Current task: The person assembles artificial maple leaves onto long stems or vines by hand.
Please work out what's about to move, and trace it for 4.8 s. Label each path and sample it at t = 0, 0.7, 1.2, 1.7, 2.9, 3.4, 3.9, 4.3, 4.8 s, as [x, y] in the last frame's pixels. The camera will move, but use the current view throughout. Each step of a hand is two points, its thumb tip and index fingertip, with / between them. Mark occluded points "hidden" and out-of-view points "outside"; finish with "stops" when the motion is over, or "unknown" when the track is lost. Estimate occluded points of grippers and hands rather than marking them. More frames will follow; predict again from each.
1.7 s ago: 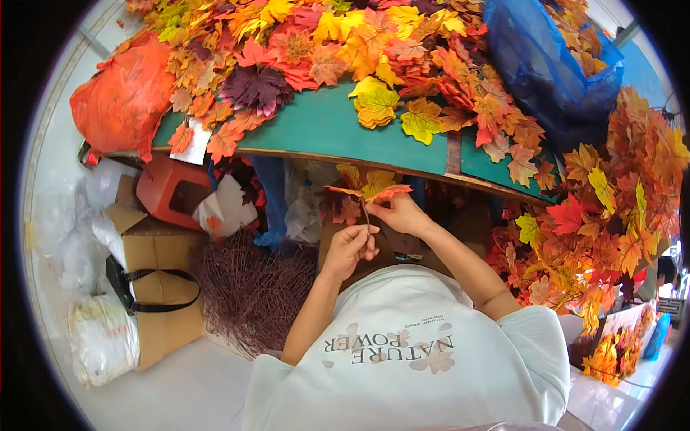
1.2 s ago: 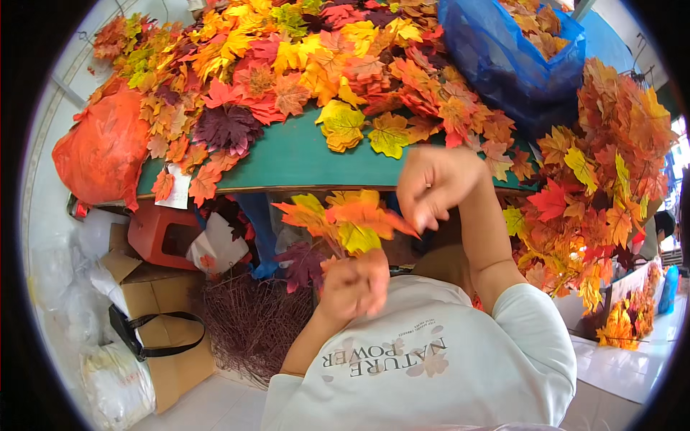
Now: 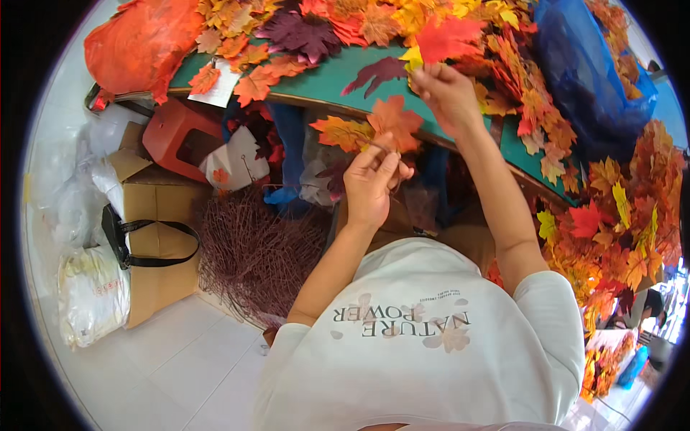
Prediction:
brown vine with artificial maple leaves: [367, 135] [395, 147] [396, 148] [399, 146] [395, 151] [399, 148] [408, 146] [400, 149] [381, 135]
red maple leaf: [448, 39] [487, 161] [486, 160] [482, 163] [472, 164] [482, 171] [485, 173] [444, 172] [408, 145]
dark purple maple leaf: [377, 74] [417, 116] [415, 123] [416, 126] [434, 131] [436, 135] [428, 129] [395, 130] [368, 116]
small tan maple leaf: [533, 140] [533, 140] [533, 140] [533, 140] [533, 140] [533, 140] [533, 140] [533, 140] [555, 132]
left hand: [397, 156]/[395, 142] [430, 171]/[422, 144] [431, 172]/[422, 145] [427, 170]/[420, 145] [436, 173]/[427, 150] [435, 171]/[427, 149] [430, 172]/[426, 152] [397, 169]/[399, 161] [385, 161]/[386, 149]
right hand: [416, 73]/[414, 70] [447, 156]/[445, 153] [444, 160]/[443, 156] [437, 164]/[437, 164] [446, 162]/[440, 160] [444, 168]/[446, 166] [439, 169]/[441, 166] [502, 159]/[505, 151] [565, 146]/[568, 139]

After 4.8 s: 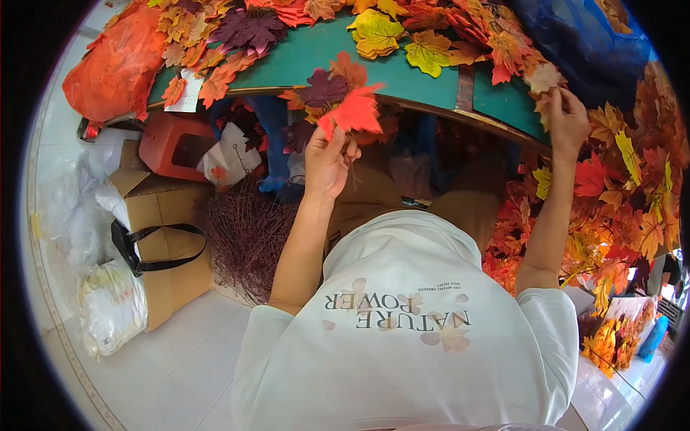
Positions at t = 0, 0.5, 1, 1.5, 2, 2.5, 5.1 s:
brown vine with artificial maple leaves: [336, 106] [353, 98] [362, 100] [362, 99] [366, 99] [363, 107] [564, 178]
red maple leaf: [354, 111] [348, 78] [358, 72] [374, 72] [374, 71] [352, 94] hidden
dark purple maple leaf: [322, 89] [328, 89] [334, 88] [340, 87] [339, 90] [337, 89] hidden
small tan maple leaf: [542, 78] [557, 57] [400, 109] [387, 99] [391, 93] [384, 103] hidden
small tan-orange maple leaf: [546, 108] [527, 90] [480, 105] [431, 124] [431, 119] [424, 122] hidden
left hand: [344, 131]/[345, 119] [374, 135]/[375, 117] [388, 131]/[386, 113] [392, 129]/[387, 116] [396, 130]/[391, 114] [388, 131]/[385, 118] [321, 205]/[307, 194]
right hand: [557, 92]/[560, 85] [546, 84]/[544, 84] [412, 133]/[408, 128] [408, 124]/[408, 118] [409, 120]/[402, 122] [398, 130]/[396, 126] unknown

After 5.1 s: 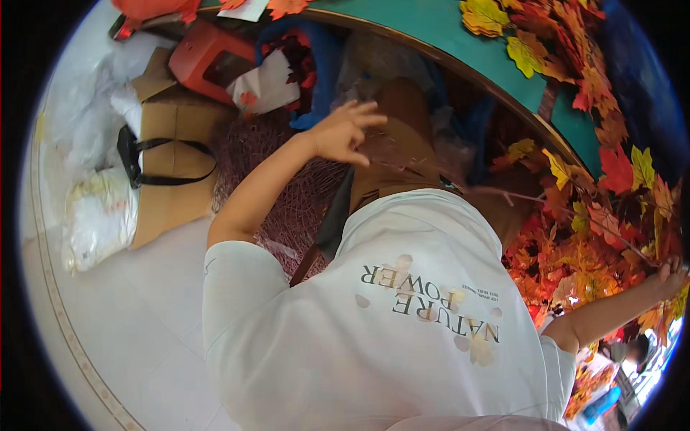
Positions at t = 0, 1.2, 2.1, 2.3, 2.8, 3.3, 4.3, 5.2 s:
brown vine with artificial maple leaves: [593, 215] [635, 212] [541, 131] [487, 139] [485, 134] [466, 126] [448, 132] [464, 128]
left hand: [361, 158]/[350, 143] [247, 186]/[248, 181] [530, 235]/[521, 213] [504, 217]/[502, 227] [450, 161]/[466, 182] [432, 167]/[450, 159] [408, 154]/[414, 153] [423, 137]/[428, 132]

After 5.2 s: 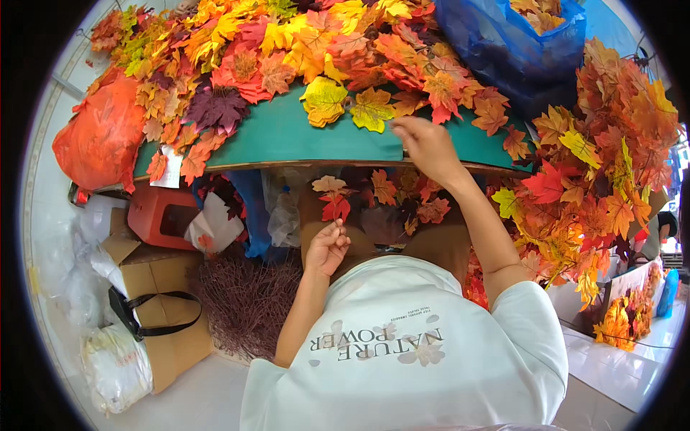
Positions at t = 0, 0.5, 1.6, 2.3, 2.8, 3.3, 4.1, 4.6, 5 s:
brown vine with artificial maple leaves: [367, 201] [368, 203] [361, 198] [342, 193] [342, 195] [344, 189] stops
orange maple leaf: hidden hidden [419, 47] [363, 125] [347, 172] [361, 161] [364, 163] [361, 168] [359, 173]
salmon maple leaf: hidden hidden hidden [424, 150] [412, 183] [415, 187] [414, 194] [404, 198] [403, 201]
left hand: [338, 228]/[341, 220] [316, 234]/[320, 223] [350, 228]/[354, 214] [361, 208]/[359, 195] [373, 203]/[368, 191] [376, 200]/[371, 187] [378, 201]/[374, 189] [373, 205]/[370, 195] [371, 205]/[369, 198]
right hand: [398, 130]/[399, 123] [437, 181]/[437, 176] [433, 41]/[431, 49] [404, 134]/[397, 132] [383, 187]/[382, 183] [388, 185]/[386, 184] [390, 188]/[387, 187] [382, 195]/[385, 192] [378, 199]/[380, 196]

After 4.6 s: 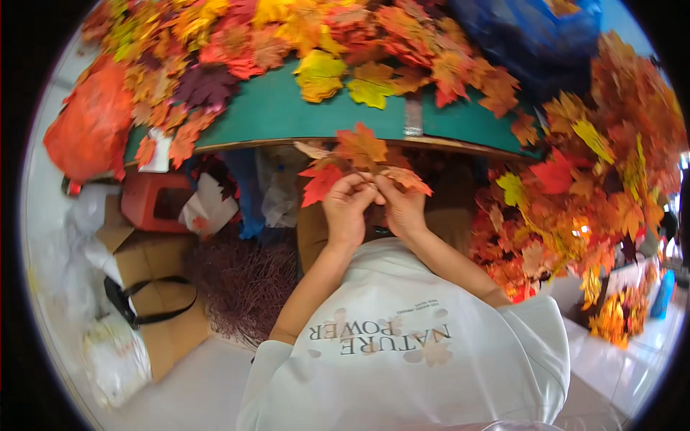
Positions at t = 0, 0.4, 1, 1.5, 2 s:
orange maple leaf: [361, 147] [359, 152] [355, 149] [313, 159] [320, 167]
salmon maple leaf: [406, 180] [405, 183] [397, 184] [359, 166] [352, 194]
left hand: [373, 187]/[370, 176] [371, 187]/[368, 179] [361, 182]/[359, 174] [334, 183]/[336, 176] [327, 198]/[331, 193]
right hand: [383, 176]/[386, 173] [378, 181]/[381, 177] [371, 181]/[369, 177] [347, 209]/[351, 208] [284, 12]/outside

